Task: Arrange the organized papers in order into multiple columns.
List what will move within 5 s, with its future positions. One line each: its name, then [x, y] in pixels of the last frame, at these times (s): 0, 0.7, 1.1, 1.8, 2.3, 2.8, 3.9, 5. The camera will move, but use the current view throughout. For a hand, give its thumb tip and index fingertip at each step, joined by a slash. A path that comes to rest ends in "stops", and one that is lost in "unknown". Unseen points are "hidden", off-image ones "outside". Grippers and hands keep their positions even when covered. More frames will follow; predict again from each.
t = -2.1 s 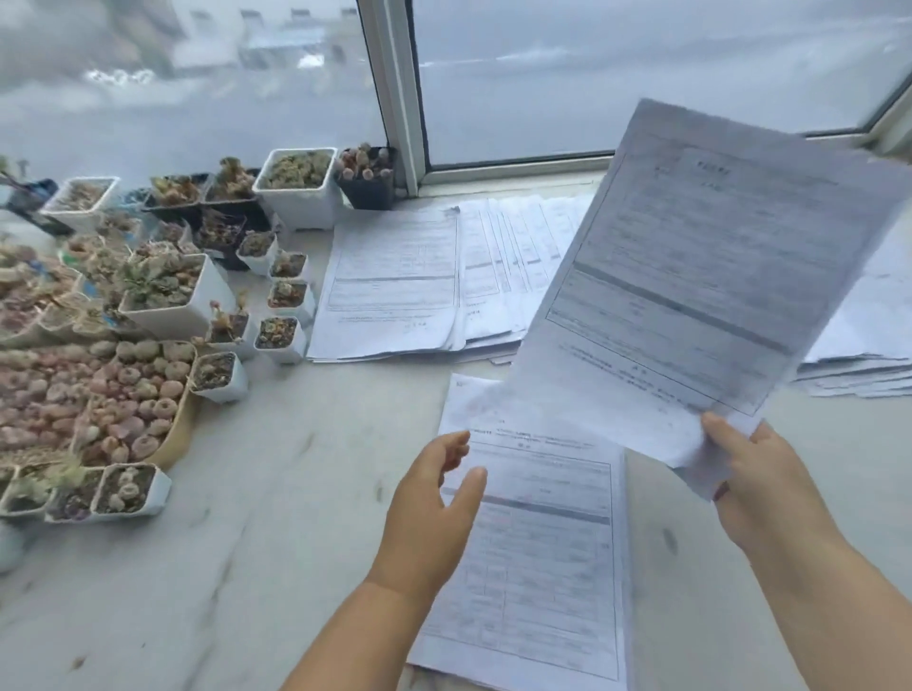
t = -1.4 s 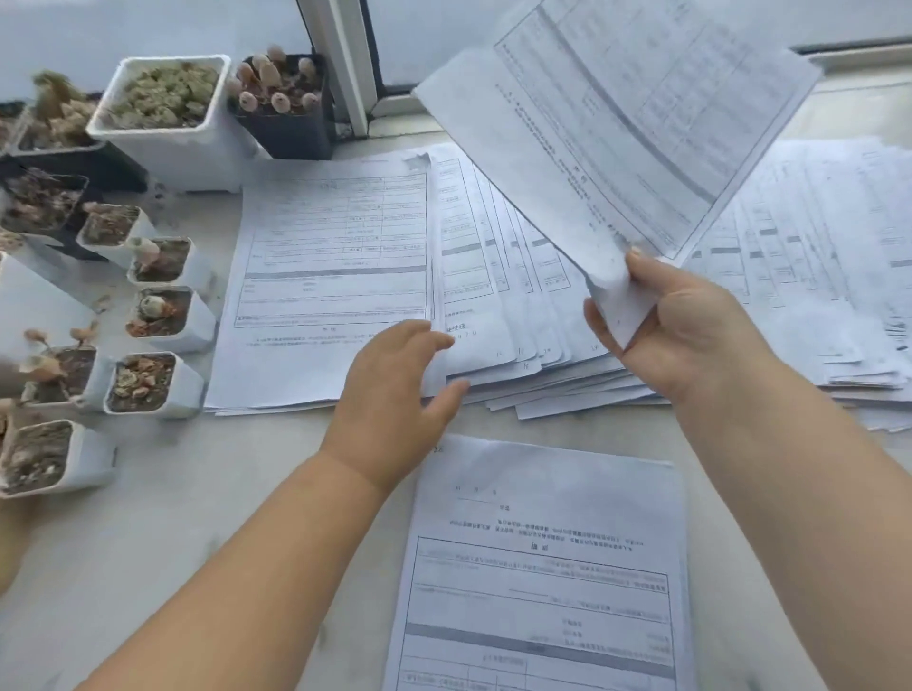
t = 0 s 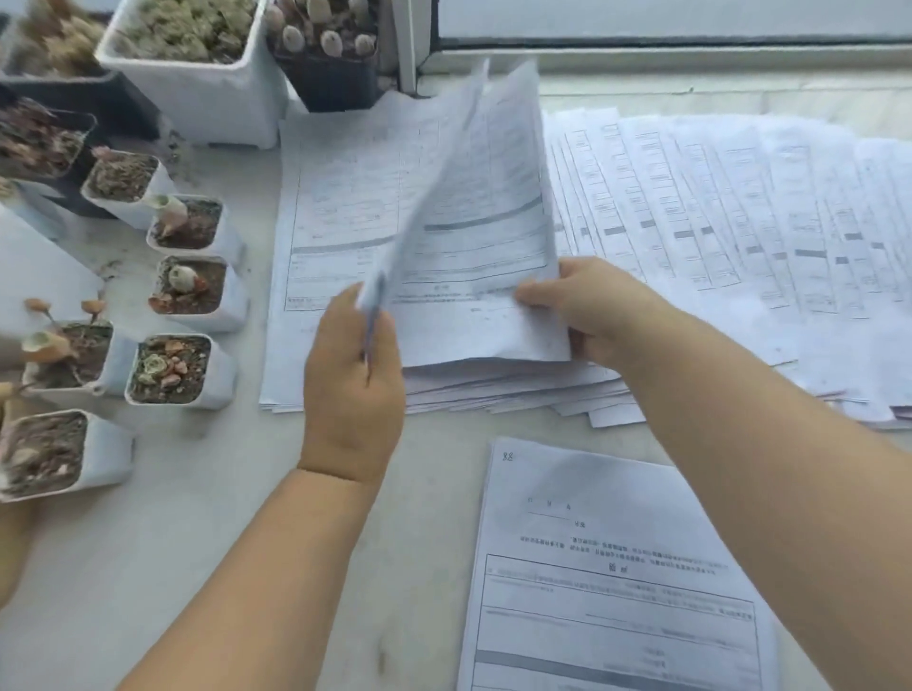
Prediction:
set of printed forms: [482, 242] [516, 354] [505, 364] [497, 307] [491, 268] [471, 266] hidden hidden
set of printed forms: [616, 596] [616, 596] [616, 596] [616, 596] [616, 596] [616, 596] [616, 596] [557, 582]
stack of printed forms: [399, 235] [409, 258] [410, 258] [411, 255] [407, 237] [374, 213] [401, 282] [401, 282]
left hand: [379, 313]/[385, 288] [448, 342]/[446, 375] [440, 338]/[421, 379] [471, 358]/[465, 353] [368, 294]/[384, 313] [328, 290]/[332, 278] outside outside
right hand: [513, 297]/[506, 291] [539, 332]/[538, 327] [530, 343]/[535, 342] [530, 281]/[562, 267] [534, 271]/[556, 270] [572, 306]/[573, 238] outside outside

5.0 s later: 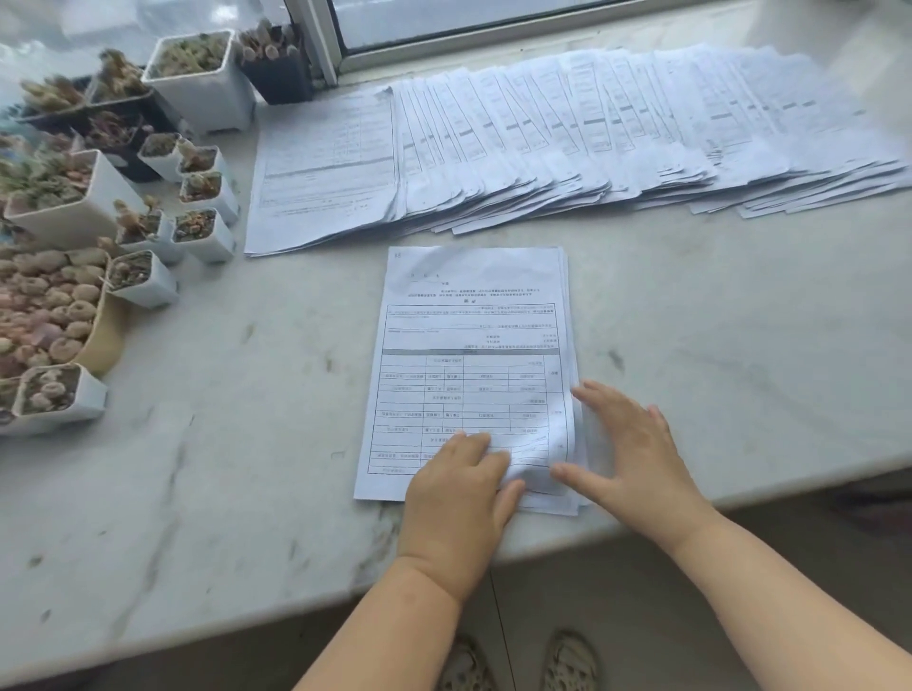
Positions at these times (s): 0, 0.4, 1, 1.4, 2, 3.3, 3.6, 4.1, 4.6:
set of printed forms: [470, 373] [468, 372] [471, 373] [468, 367] [466, 361] [442, 357] [465, 377] stops
left hand: [517, 483]/[504, 482] [520, 490]/[496, 486] [513, 479]/[486, 489] [513, 476]/[488, 486] [446, 421]/[437, 447] [373, 372]/[334, 330] [550, 511]/[536, 477] [509, 464]/[521, 447] [513, 445]/[495, 489]
right hand: [551, 465]/[561, 391] [581, 490]/[575, 487] [586, 481]/[576, 483] [584, 522]/[567, 521] [586, 472]/[571, 442] [554, 445]/[538, 444] [569, 444]/[552, 451] [557, 423]/[554, 452] [563, 430]/[558, 446]

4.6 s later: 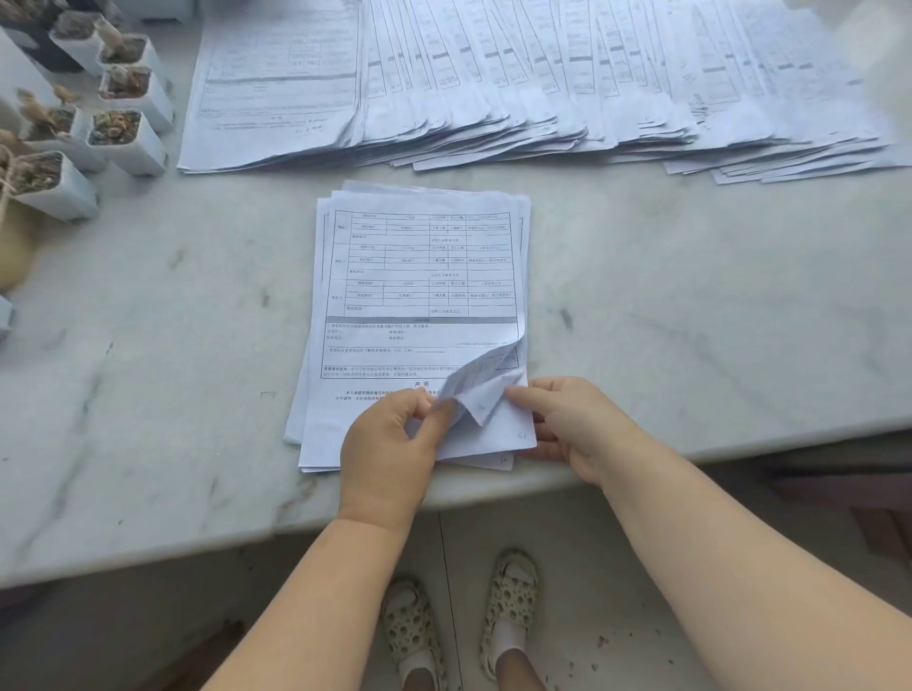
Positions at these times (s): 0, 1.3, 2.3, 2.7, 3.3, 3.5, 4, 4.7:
set of printed forms: [418, 328] [552, 209] outside outside outside outside [771, 17] [743, 97]
left hand: [449, 396]/[425, 438] [455, 305]/[399, 235] [788, 132]/[780, 76] [754, 145]/[729, 124] [756, 110]/[737, 38] [715, 131]/[704, 90] [651, 40]/[674, 41] [716, 80]/[721, 96]
right hand: [504, 385]/[496, 401] [661, 327]/[647, 329] outside [803, 68]/[804, 45] [794, 62]/[789, 45] [795, 22]/outside [835, 79]/[823, 61] [760, 85]/[780, 101]

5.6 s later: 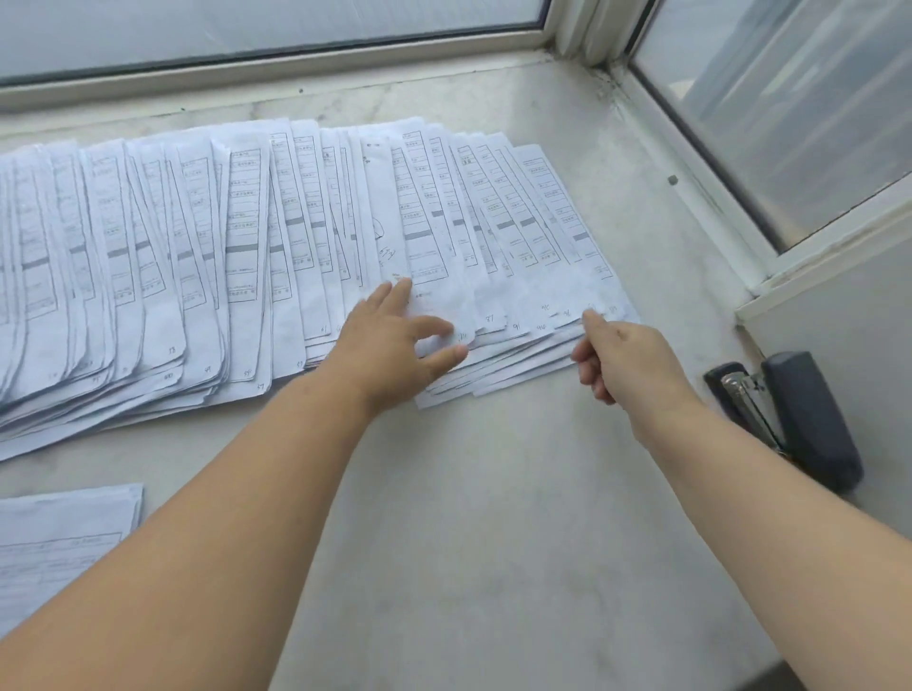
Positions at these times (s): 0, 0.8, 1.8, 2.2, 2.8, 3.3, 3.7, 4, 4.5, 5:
printed form sheet: [57, 544] [57, 544] [102, 597] [113, 594] [226, 449] [551, 135] [401, 134] [353, 152] [312, 154] [332, 140]
left hand: [465, 346]/[459, 327] outside outside outside outside [190, 433]/[191, 386] [283, 383]/[275, 367] [290, 371]/[280, 359] [171, 332]/[166, 320] [244, 365]/[228, 297]
right hand: [585, 311]/[574, 359] outside outside outside [235, 645]/[218, 655] [457, 274]/[447, 267] [358, 236]/[336, 229] [333, 241]/[315, 225] [307, 247]/[292, 232] [307, 234]/[291, 215]

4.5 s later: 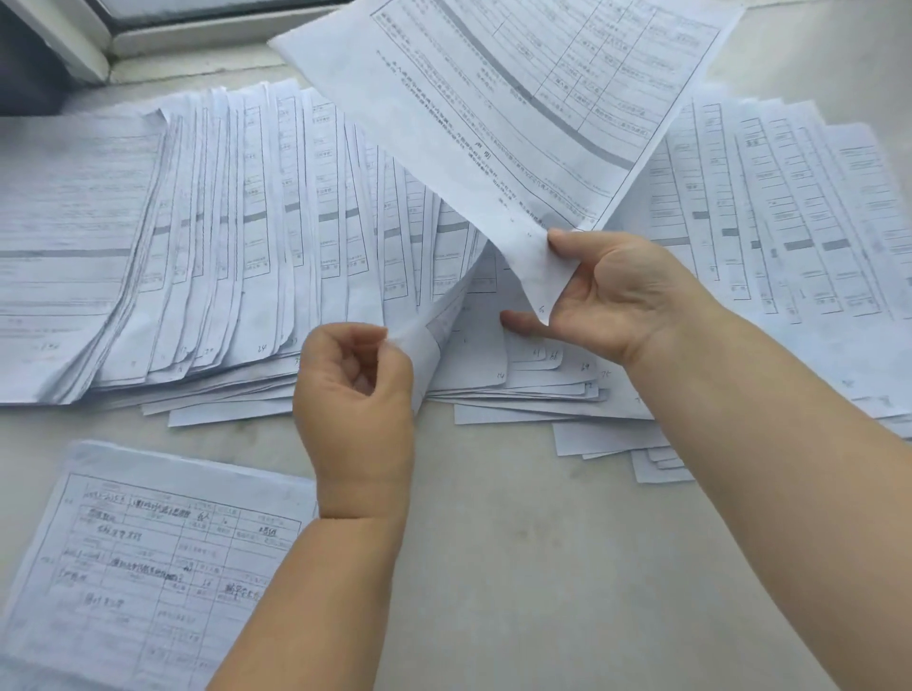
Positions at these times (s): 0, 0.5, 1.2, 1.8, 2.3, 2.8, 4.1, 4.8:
printed form sheet: [520, 107] [545, 96] [568, 183] hidden hidden hidden hidden hidden
set of forms with handwriting: [150, 577] [150, 577] [150, 577] [150, 577] [150, 577] [150, 577] [207, 602] [215, 593]
left hand: [383, 335]/[388, 328] [441, 377]/[443, 300] [245, 320]/[201, 296] [442, 407]/[463, 382] outside outside outside outside
right hand: [538, 247]/[523, 224] [545, 232]/[535, 206] [660, 278]/[635, 262] [639, 355]/[619, 351] outside outside outside outside

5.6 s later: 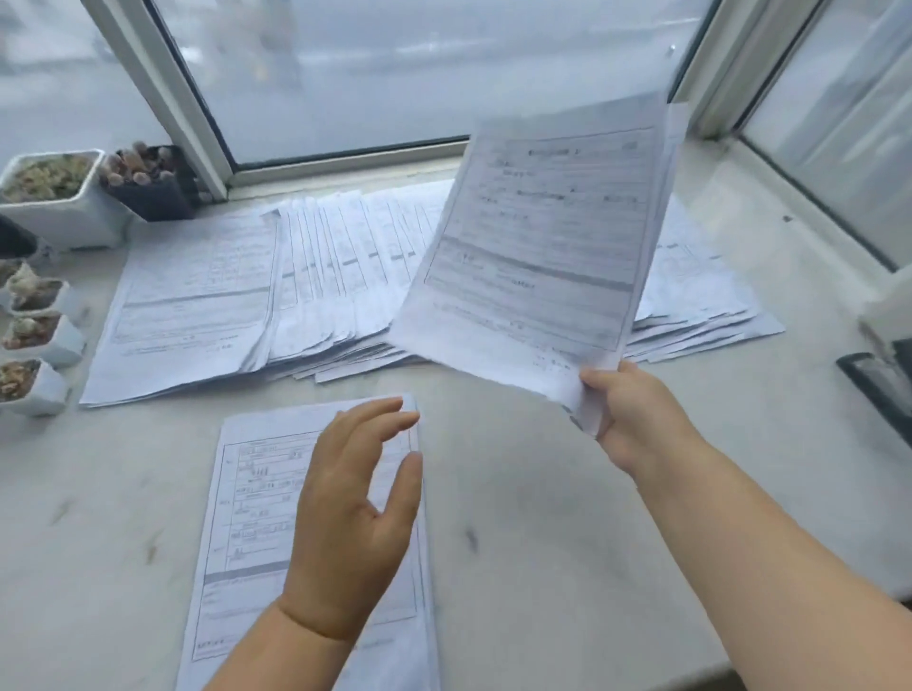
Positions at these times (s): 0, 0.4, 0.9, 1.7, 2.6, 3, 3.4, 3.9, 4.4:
set of forms with handwriting: [542, 264] [650, 156] [541, 192] [548, 200] [550, 212] [581, 254] [616, 301] [666, 368] [666, 368]
left hand: [413, 451]/[416, 412] [513, 349]/[495, 319] [504, 362]/[480, 321] [481, 324]/[473, 334] [479, 346]/[467, 335] unknown
right hand: [575, 377]/[575, 353] [603, 235]/[602, 217] [522, 266]/[519, 253] [529, 271]/[523, 259] [536, 271]/[534, 258] unknown

